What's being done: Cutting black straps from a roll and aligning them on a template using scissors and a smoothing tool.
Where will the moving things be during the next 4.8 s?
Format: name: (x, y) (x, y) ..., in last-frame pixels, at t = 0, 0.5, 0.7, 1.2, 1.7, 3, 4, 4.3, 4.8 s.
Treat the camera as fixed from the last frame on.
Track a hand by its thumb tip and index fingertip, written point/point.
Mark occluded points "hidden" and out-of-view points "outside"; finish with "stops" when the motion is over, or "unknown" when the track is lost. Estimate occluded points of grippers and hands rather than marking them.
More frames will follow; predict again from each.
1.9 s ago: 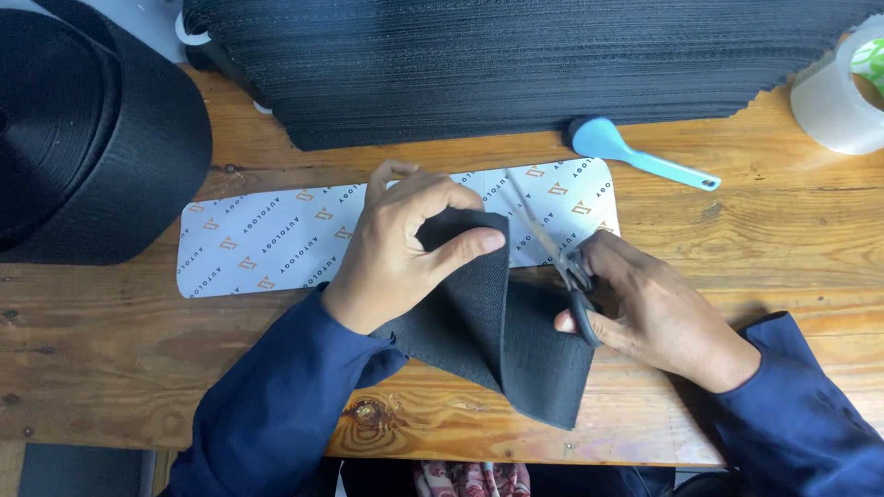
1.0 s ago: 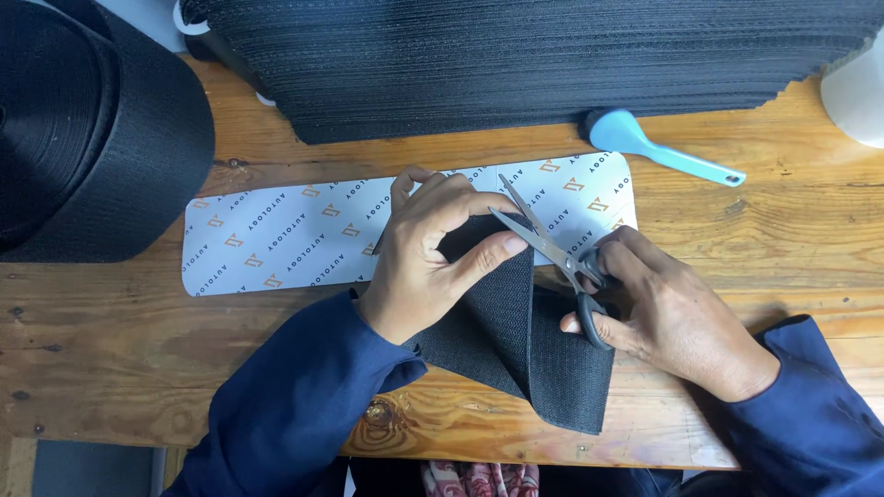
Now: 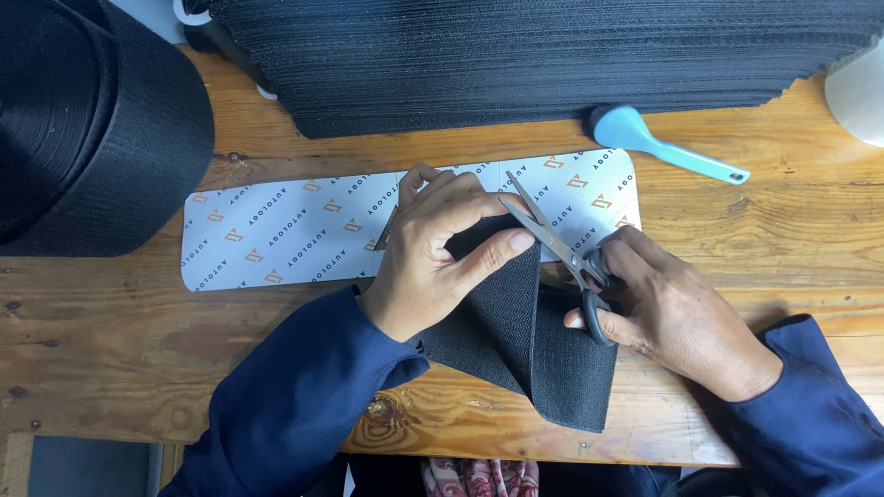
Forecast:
black-handled scissors: (573, 261) (574, 261) (574, 261) (571, 260) (627, 220) (618, 218) (589, 231) (585, 231) (580, 261)
wide black strap piece: (533, 340) (532, 340) (532, 340) (533, 348) (552, 351) (495, 380) (548, 437) (516, 426) (509, 361)
left hand: (528, 235)/(530, 218) (527, 235)/(523, 222) (529, 234)/(523, 224) (527, 235)/(526, 219) (524, 238)/(527, 219) (487, 282)/(513, 158) (544, 267)/(561, 206) (525, 236)/(528, 230) (535, 252)/(523, 237)
right hand: (571, 322)/(610, 284) (571, 325)/(612, 289) (570, 325)/(613, 291) (570, 323)/(613, 298) (607, 263)/(641, 263) (613, 255)/(645, 258) (568, 276)/(581, 270) (564, 277)/(574, 268) (578, 326)/(605, 286)

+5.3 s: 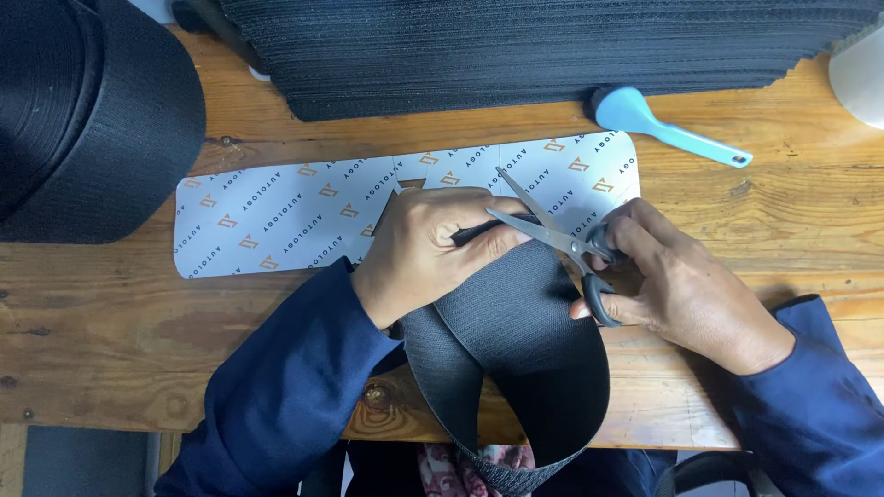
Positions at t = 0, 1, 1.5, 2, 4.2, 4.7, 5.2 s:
wide black strap piece: (514, 345) (516, 348) (515, 350) (515, 351) (492, 318) (519, 306) (535, 307)
left hand: (523, 230)/(527, 211) (529, 237)/(530, 230) (526, 237)/(530, 233) (528, 238)/(530, 232) (481, 179)/(498, 149) (499, 201)/(452, 50) (519, 219)/(463, 63)
right hand: (578, 313)/(601, 248) (577, 310)/(603, 247) (576, 311)/(607, 255) (575, 313)/(613, 263) unknown

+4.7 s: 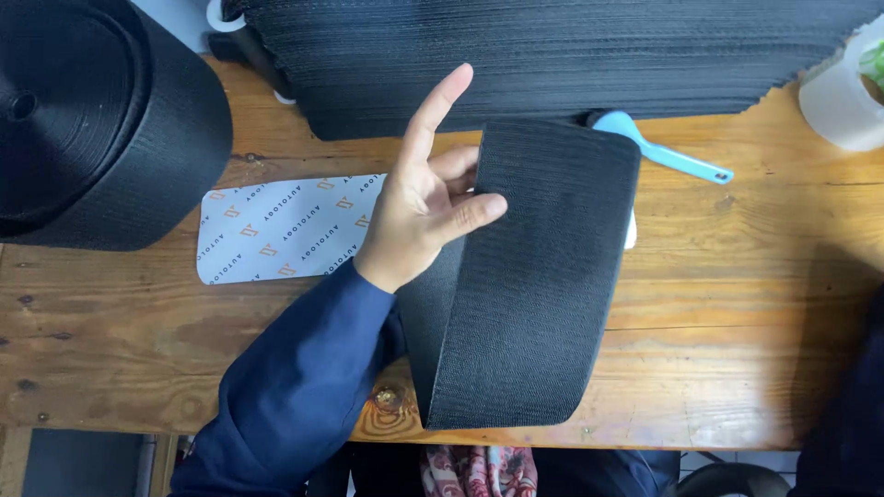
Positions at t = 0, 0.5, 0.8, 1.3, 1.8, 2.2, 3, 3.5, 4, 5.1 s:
wide black strap piece: (522, 297) (537, 297) (527, 320) (683, 260) (484, 130) (492, 149) (409, 151) (423, 156) (438, 199) (452, 213)
left hand: (504, 202)/(462, 75) (521, 219)/(471, 85) (531, 233)/(495, 109) (538, 335)/(561, 312) (238, 172)/(205, 176) (203, 135)/(185, 137) (228, 119)/(224, 120) (228, 139)/(223, 145) (281, 163)/(271, 167) (302, 175)/(297, 166)

